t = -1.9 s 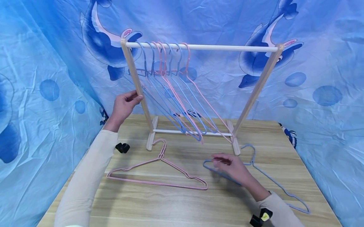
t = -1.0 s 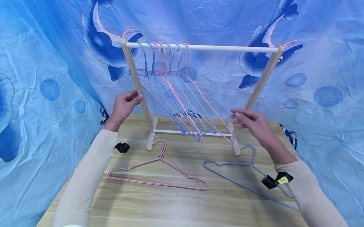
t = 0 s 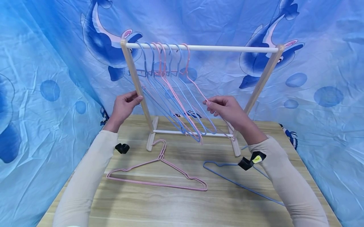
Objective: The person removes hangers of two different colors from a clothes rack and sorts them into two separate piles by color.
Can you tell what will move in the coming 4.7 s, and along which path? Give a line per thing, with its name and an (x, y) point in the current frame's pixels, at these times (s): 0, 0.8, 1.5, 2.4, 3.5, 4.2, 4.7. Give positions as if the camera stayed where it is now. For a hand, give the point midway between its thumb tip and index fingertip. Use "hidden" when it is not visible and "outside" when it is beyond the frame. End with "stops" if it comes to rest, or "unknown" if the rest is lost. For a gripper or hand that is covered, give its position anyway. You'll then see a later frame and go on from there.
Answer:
pale pink hanger with small hooks: (193, 95) (194, 92) (205, 91) (224, 105) (226, 138) (212, 154) (198, 162)
right hand: (203, 103) (206, 99) (218, 99) (242, 120) (247, 152) (235, 166) (219, 171)

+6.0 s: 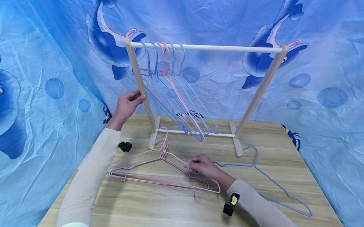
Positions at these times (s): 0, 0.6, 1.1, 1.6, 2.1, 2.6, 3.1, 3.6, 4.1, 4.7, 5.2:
light blue hanger: (187, 94) (187, 94) (187, 94) (187, 94) (187, 94) (187, 94) (187, 94) (187, 94) (187, 93) (188, 90) (194, 87)
right hand: (183, 167) (183, 168) (182, 171) (198, 161) (225, 143) (232, 116) (215, 103) (199, 99) (196, 101) (199, 98) (206, 96)

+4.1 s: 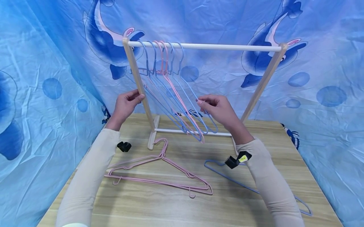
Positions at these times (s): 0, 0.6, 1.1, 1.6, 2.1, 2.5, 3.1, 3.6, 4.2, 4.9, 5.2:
light blue hanger: (186, 93) (187, 89) (193, 86) (202, 87) (213, 94) (227, 106) (244, 127) (252, 143) (259, 156) (260, 166) (261, 169)
right hand: (194, 101) (197, 97) (205, 96) (217, 96) (231, 104) (247, 118) (266, 138) (277, 153) (286, 165) (288, 174) (287, 176)

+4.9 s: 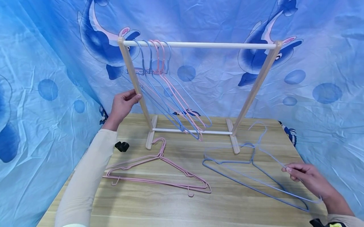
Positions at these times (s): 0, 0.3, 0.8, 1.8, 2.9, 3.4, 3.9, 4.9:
light blue hanger: (258, 164) (257, 167) (256, 170) (254, 173) (247, 175) stops
right hand: (285, 172) (285, 174) (283, 175) (276, 177) (279, 157) (261, 123) (228, 99) (187, 100)

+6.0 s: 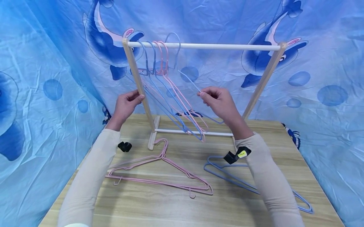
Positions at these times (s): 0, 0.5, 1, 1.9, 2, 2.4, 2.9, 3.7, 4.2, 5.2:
light blue hanger: (184, 86) (193, 83) (206, 93) (239, 122) (242, 126) (251, 140) (258, 152) (261, 169) (259, 171) (256, 172)
right hand: (196, 94) (209, 92) (227, 104) (262, 134) (266, 137) (276, 150) (284, 161) (290, 178) (286, 180) (283, 181)

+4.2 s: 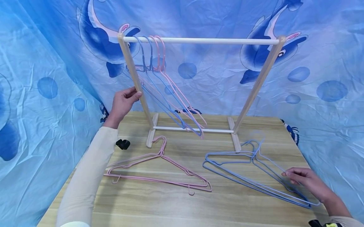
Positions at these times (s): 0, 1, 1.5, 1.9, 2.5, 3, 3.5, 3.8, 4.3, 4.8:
right hand: (284, 176) (281, 177) (284, 179) (284, 173) (267, 136) (238, 113) (209, 100) (195, 98) (184, 98) (185, 99)

